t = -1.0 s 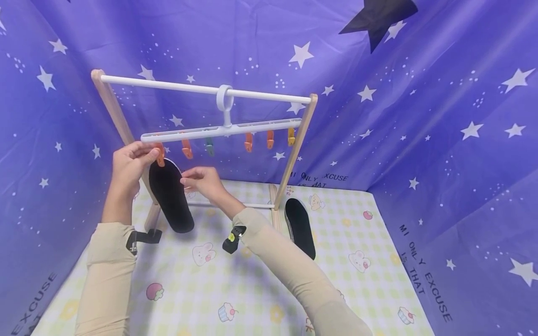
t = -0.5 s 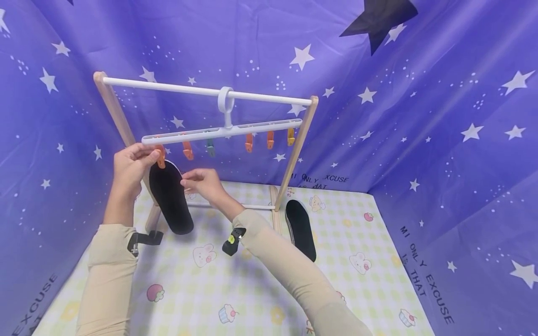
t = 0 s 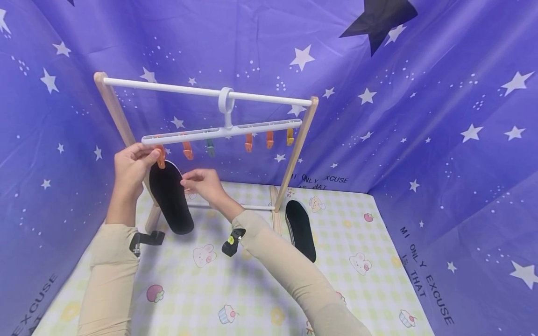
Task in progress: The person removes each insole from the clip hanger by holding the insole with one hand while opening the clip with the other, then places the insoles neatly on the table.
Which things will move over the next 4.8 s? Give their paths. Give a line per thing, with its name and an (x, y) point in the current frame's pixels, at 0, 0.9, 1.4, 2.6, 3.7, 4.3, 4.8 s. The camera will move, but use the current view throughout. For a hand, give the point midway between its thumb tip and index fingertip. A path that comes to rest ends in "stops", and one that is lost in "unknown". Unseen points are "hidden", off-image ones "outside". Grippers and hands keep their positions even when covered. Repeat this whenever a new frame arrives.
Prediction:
black insole: (171, 197) (171, 197) (175, 196) (189, 191) (212, 189) (233, 189) (253, 189)
right hand: (186, 180) (187, 181) (190, 180) (206, 177) (231, 175) (254, 175) (274, 175)

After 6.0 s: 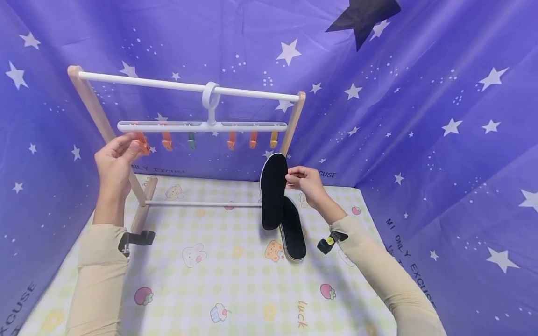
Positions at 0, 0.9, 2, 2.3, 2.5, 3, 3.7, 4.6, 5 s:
black insole: (273, 191) (292, 203) (291, 218) (291, 221) (291, 221) (291, 224) stops
right hand: (293, 175) (310, 186) (306, 201) (305, 204) (305, 204) (304, 206) (304, 208) stops

